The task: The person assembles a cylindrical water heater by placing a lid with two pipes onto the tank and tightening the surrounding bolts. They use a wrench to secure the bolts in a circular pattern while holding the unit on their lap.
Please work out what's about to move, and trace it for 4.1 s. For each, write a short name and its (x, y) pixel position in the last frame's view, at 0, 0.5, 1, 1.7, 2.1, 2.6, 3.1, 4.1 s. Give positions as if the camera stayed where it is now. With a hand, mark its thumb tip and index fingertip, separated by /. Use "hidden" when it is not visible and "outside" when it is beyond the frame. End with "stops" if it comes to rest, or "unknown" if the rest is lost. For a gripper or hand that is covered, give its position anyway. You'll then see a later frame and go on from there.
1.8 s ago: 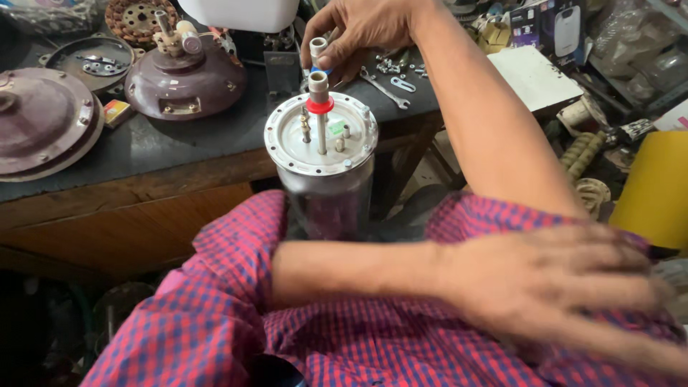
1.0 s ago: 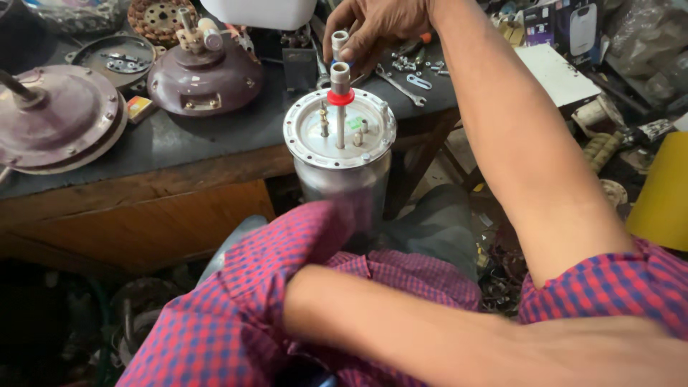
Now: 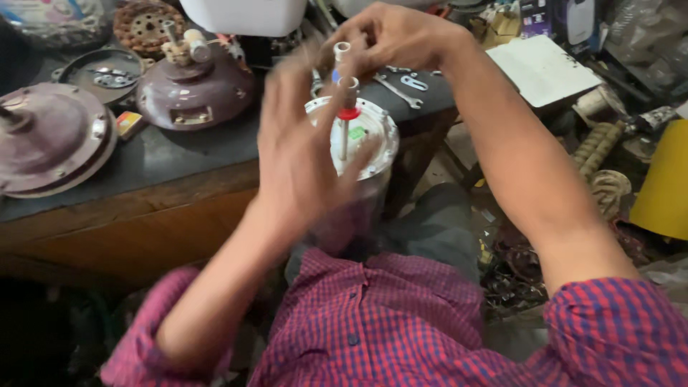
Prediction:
steel water heater tank with two pipes: (353, 163) (338, 171) (336, 162) (342, 177) (341, 185) (342, 176) (350, 147) (346, 120)
small silver combination wrench: (398, 91) (398, 91) (398, 91) (398, 91) (398, 91) (398, 91) (392, 89) (421, 125)
left hand: (380, 147)/(349, 66) (362, 99)/(338, 22) (373, 82)/outside (376, 92)/(365, 6) (373, 98)/(367, 14) (360, 98)/(340, 6) (367, 111)/(334, 16) (367, 113)/(333, 27)
right hand: (341, 73)/(327, 65) (369, 27)/(358, 10) (39, 354)/(81, 304) outside outside (417, 182)/(405, 169) (401, 115)/(404, 96) (432, 156)/(442, 151)

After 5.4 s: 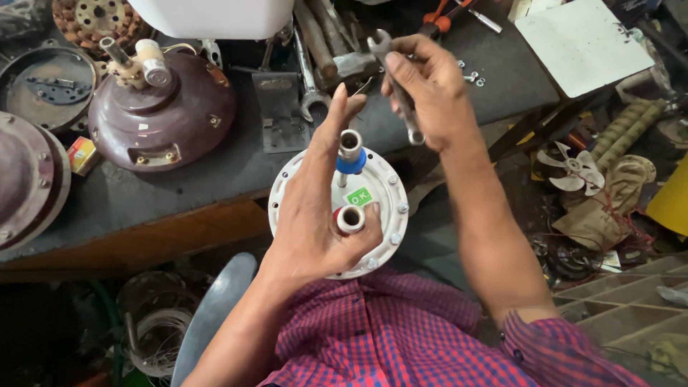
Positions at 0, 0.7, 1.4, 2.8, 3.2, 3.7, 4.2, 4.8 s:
steel water heater tank with two pipes: (340, 213) (333, 215) (331, 214) (326, 220) (324, 219) stops
small silver bolt with nut: (392, 180) (376, 187) (372, 183) (367, 185) (365, 186) stops
left hand: (373, 212)/(327, 101) (352, 247)/(284, 106) (342, 239)/(281, 109) (345, 240)/(285, 116) (343, 239)/(283, 116) (344, 237)/(283, 116) stops
right hand: (392, 59)/(387, 55) (383, 210)/(374, 187) (371, 189)/(369, 176) (369, 203)/(358, 175) (360, 208)/(351, 175) (360, 202)/(354, 176) (368, 207)/(358, 180) (363, 204)/(364, 180)

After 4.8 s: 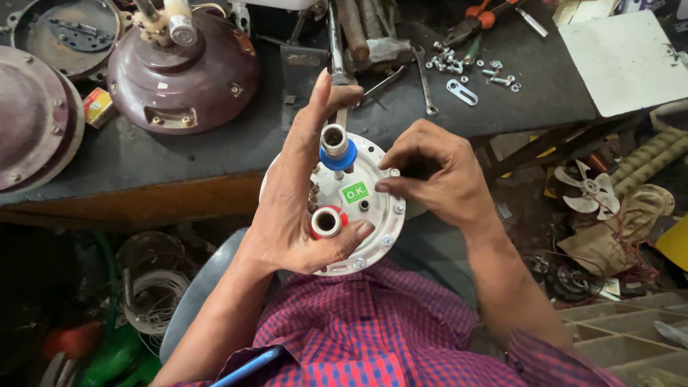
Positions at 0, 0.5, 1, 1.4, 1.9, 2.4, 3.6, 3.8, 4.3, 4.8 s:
left hand: (365, 225)/(317, 89) (368, 227)/(318, 92) (367, 227)/(319, 90) (364, 229)/(317, 91) (363, 228)/(318, 92) (363, 230)/(315, 93) (374, 229)/(327, 100) (375, 226)/(328, 98) (377, 226)/(329, 98) (379, 228)/(333, 102)
right hand: (381, 193)/(385, 168) (385, 195)/(387, 161) (386, 188)/(391, 163) (383, 193)/(388, 161) (389, 193)/(394, 169) (388, 193)/(395, 175) (400, 189)/(391, 168) (385, 190)/(389, 164) (387, 191)/(389, 167) (396, 188)/(392, 170)

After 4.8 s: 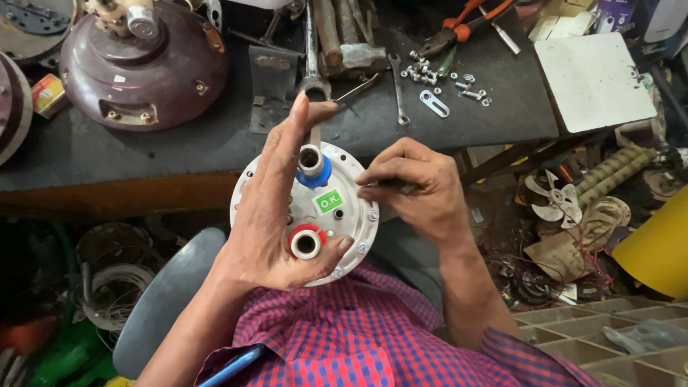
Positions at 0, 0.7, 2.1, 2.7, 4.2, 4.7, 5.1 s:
steel water heater tank with two pipes: (312, 216) (312, 217) (314, 223) (314, 229) (325, 225) (319, 222) (318, 217)
small silver combination wrench: (398, 89) (398, 89) (398, 89) (398, 89) (399, 91) (411, 99) (453, 92)
small silver bolt with nut: (367, 186) (369, 193) (432, 82) (431, 84) hidden hidden hidden
left hand: (342, 240)/(294, 108) (345, 240)/(295, 107) (344, 245)/(293, 106) (352, 232)/(291, 125) (380, 261)/(275, 121) (379, 267)/(291, 122) (382, 273)/(293, 115)
right hand: (365, 195)/(361, 177) (365, 205)/(361, 185) (417, 78)/(424, 69) (429, 87)/(428, 72) (396, 107)/(400, 91) (409, 108)/(408, 92) (440, 145)/(438, 108)

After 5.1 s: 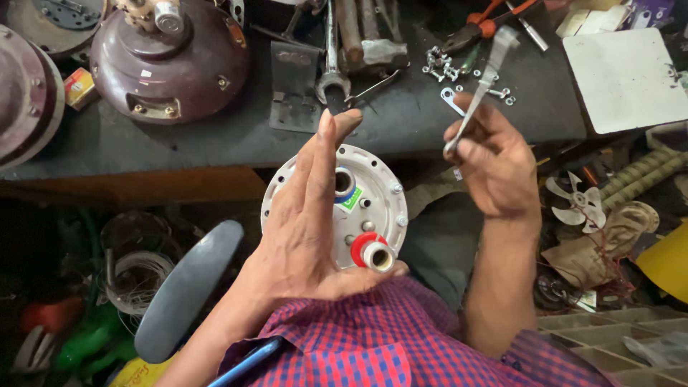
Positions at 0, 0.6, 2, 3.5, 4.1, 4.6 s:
small silver combination wrench: (479, 92) (460, 215) (450, 193) (449, 221) (351, 146) (464, 94)
small silver bolt with nut: (397, 189) (398, 186) (392, 197) (395, 203) (392, 193) (387, 195)
left hand: (399, 274)/(318, 115) (404, 282)/(296, 119) (374, 256)/(312, 122) (373, 244)/(316, 124) (376, 245)/(316, 118) (371, 251)/(318, 126)
right hand: (463, 145)/(462, 107) (422, 205)/(425, 197) (429, 180)/(399, 185) (473, 236)/(480, 229) (337, 143)/(329, 140) (481, 86)/(493, 68)

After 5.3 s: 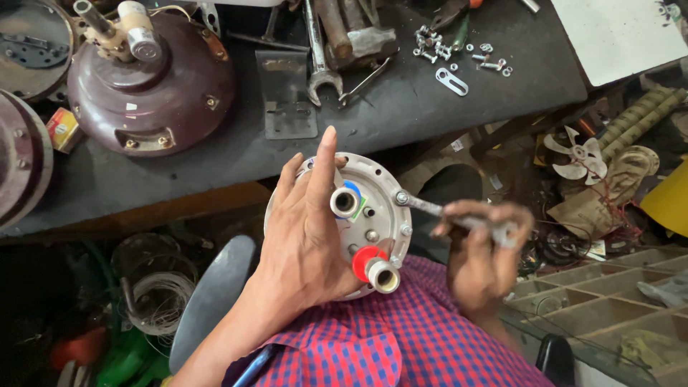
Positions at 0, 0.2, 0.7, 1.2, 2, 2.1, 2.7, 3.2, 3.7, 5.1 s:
small silver combination wrench: (456, 216) (420, 152) (414, 84) (396, 89) stops
left hand: (387, 252)/(317, 132) (387, 252)/(312, 135) (386, 255)/(316, 137) (384, 245)/(310, 130) (385, 249)/(312, 129) (389, 248)/(312, 130) (389, 249)/(314, 132) (389, 250)/(313, 131) (390, 247)/(315, 131) (378, 239)/(294, 109)
right hand: (483, 220)/(491, 202) (426, 112)/(414, 77) (401, 39)/(393, 25) (422, 77)/(427, 62) (388, 217)/(377, 186) (389, 210)/(387, 172) (399, 208)/(398, 164) (395, 210)/(399, 182) (393, 210)/(399, 188) (415, 202)/(391, 188)

